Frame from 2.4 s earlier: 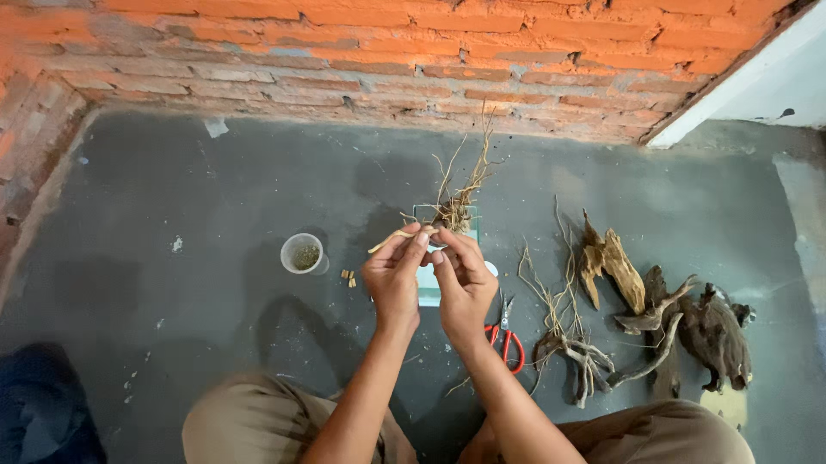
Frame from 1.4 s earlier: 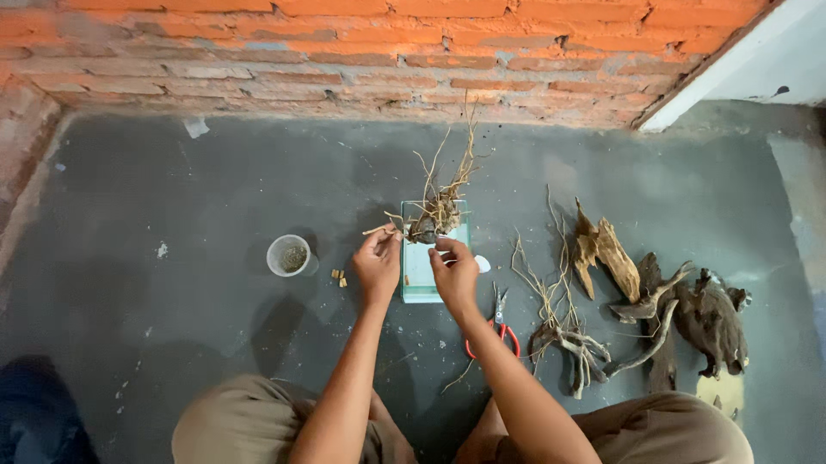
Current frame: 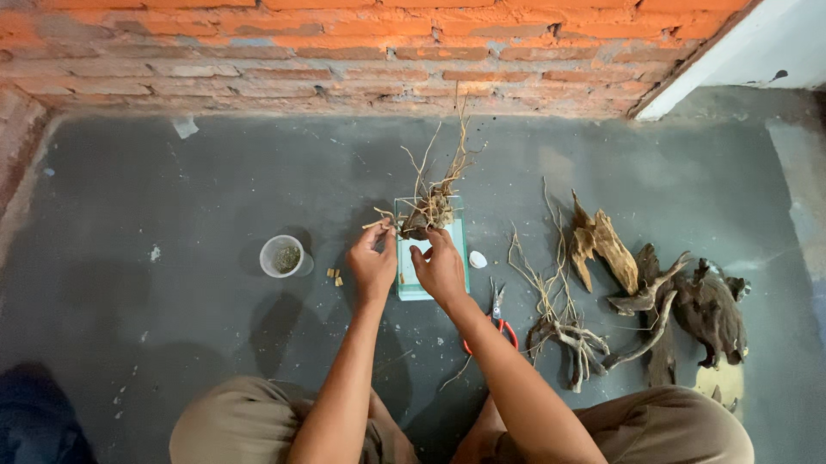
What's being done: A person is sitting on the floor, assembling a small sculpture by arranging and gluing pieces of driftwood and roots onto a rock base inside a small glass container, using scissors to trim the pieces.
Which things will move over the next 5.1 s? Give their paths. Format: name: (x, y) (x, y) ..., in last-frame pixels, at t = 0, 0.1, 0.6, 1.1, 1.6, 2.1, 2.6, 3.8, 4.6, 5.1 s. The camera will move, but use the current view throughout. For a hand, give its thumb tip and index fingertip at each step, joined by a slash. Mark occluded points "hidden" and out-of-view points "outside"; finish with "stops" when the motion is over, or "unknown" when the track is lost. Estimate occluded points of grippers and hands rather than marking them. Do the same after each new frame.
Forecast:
small white glue bottle: (478, 259) (478, 259) (478, 259) (478, 259) (478, 259) (478, 259) (478, 259) (479, 257) (427, 249) (424, 243)
right hand: (413, 250)/(424, 237) (414, 250)/(424, 237) (413, 249)/(423, 237) (414, 250)/(424, 235) (435, 245)/(437, 237) (457, 249)/(458, 239) (481, 263)/(488, 239) (474, 260)/(482, 255) (429, 261)/(429, 246) (426, 256)/(430, 242)

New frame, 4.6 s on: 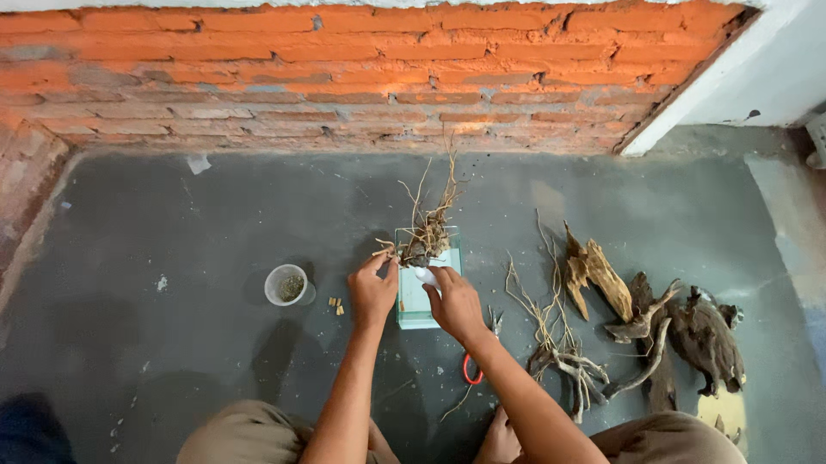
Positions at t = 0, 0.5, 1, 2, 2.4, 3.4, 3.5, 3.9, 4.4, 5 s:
small white glue bottle: (426, 275) (423, 270) (422, 268) (422, 269) (424, 271) (476, 260) (480, 263) (485, 285) (486, 299) (484, 299)
right hand: (427, 286)/(427, 272) (425, 282)/(429, 268) (423, 281)/(429, 268) (423, 282)/(428, 268) (425, 282)/(430, 270) (471, 269)/(487, 248) (471, 268)/(484, 254) (478, 291)/(489, 279) (481, 304)/(487, 293) (483, 306)/(487, 293)

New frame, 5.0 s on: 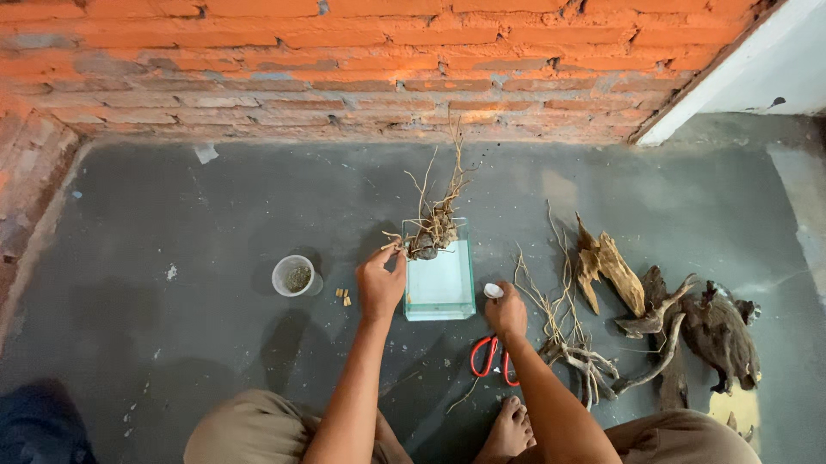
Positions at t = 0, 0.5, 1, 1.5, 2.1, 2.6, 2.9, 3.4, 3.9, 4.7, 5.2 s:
driftwood and root sculpture on rock base: (434, 233) (434, 233) (434, 233) (430, 233) (434, 229) (453, 238) (452, 334) (453, 349) (456, 343) (375, 352) (376, 347)
left hand: (402, 253)/(399, 243) (394, 264)/(395, 246) (398, 283)/(390, 257) (415, 279)/(402, 257) (414, 278)/(401, 249) (404, 283)/(410, 244) (407, 307)/(468, 320) (416, 334)/(484, 344) (434, 351)/(467, 328) (389, 352)/(366, 304) (396, 356)/(355, 314)
right hand: (492, 298)/(496, 286) (500, 304)/(502, 287) (455, 259)/(468, 233) (437, 252)/(453, 230) (439, 249)/(451, 240) (473, 252)/(478, 256) (466, 318)/(464, 313) (467, 332)/(450, 306) (478, 326)/(460, 301) (503, 362)/(507, 364) (483, 363)/(505, 371)

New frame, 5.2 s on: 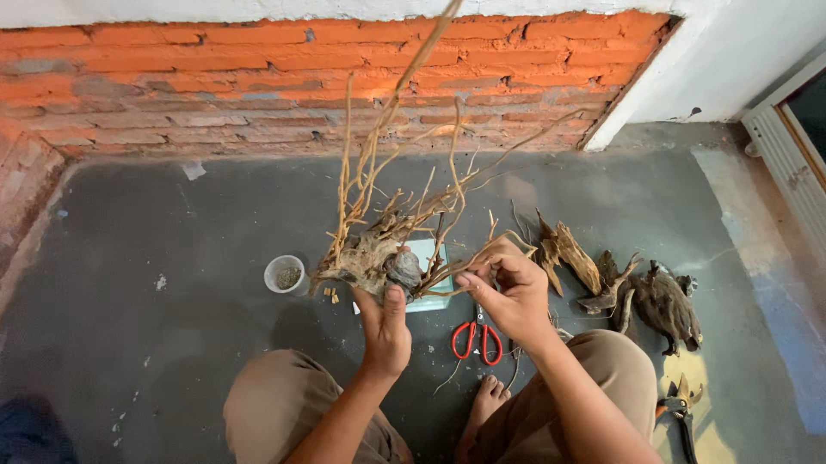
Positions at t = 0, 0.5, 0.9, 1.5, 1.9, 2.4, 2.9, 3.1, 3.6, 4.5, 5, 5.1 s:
driftwood and root sculpture on rock base: (381, 253) (384, 251) (385, 249) (410, 254) (419, 258) (405, 256) (396, 255) stops
left hand: (391, 293)/(353, 273) (394, 286)/(354, 255) (392, 289)/(364, 262) (394, 262)/(428, 264) (404, 267)/(436, 273) (397, 266)/(409, 255) (391, 275)/(382, 260) (388, 268)/(383, 250) (386, 275)/(386, 258) (385, 272)/(381, 253) (383, 269)/(375, 247) (382, 266)/(384, 243)
right hand: (459, 275)/(475, 280) (460, 274)/(478, 287) (458, 268)/(465, 272) (483, 254)/(481, 240) (466, 261)/(466, 252) (455, 263)/(461, 262) (452, 262)/(452, 261) (452, 259)/(452, 259) (449, 259)/(451, 261) (450, 259)/(450, 260) (461, 254)/(457, 250) (469, 250)/(463, 244)

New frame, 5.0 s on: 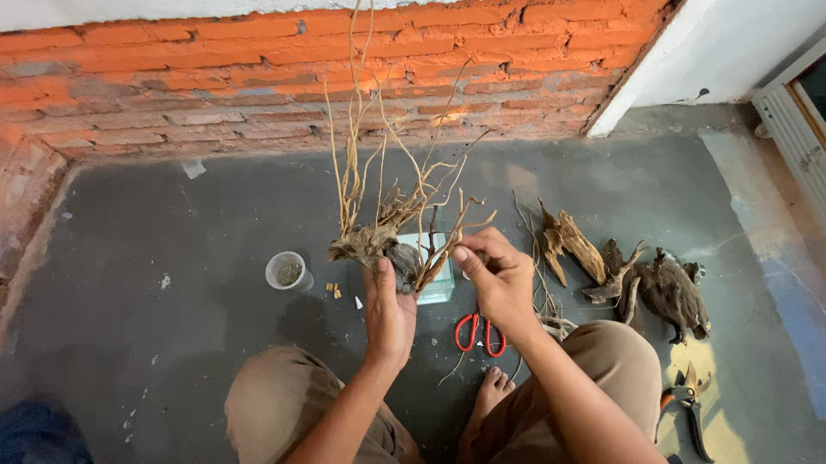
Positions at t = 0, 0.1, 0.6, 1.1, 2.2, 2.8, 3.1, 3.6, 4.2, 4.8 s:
driftwood and root sculpture on rock base: (385, 246) (386, 247) (406, 247) (409, 252) (376, 253) (365, 252) (366, 246) (357, 227) (346, 235) (352, 233)
small white glue bottle: (466, 273) (466, 273) (466, 273) (466, 273) (466, 273) (457, 271) (458, 270) (483, 226) (436, 241) (392, 240)
left hand: (377, 265)/(370, 243) (376, 262)/(379, 239) (386, 257)/(422, 260) (384, 266)/(425, 263) (345, 257)/(395, 256) (327, 253)/(382, 275) (330, 253)/(386, 265) (343, 246)/(357, 217) (369, 260)/(307, 241) (378, 248)/(310, 235)
right hand: (455, 249)/(451, 244) (462, 244)/(456, 238) (460, 252)/(455, 245) (472, 265)/(468, 256) (475, 269)/(479, 241) (460, 282)/(468, 264) (464, 278)/(469, 266) (485, 229)/(498, 226) (473, 265)/(479, 244) (456, 270)/(464, 245)

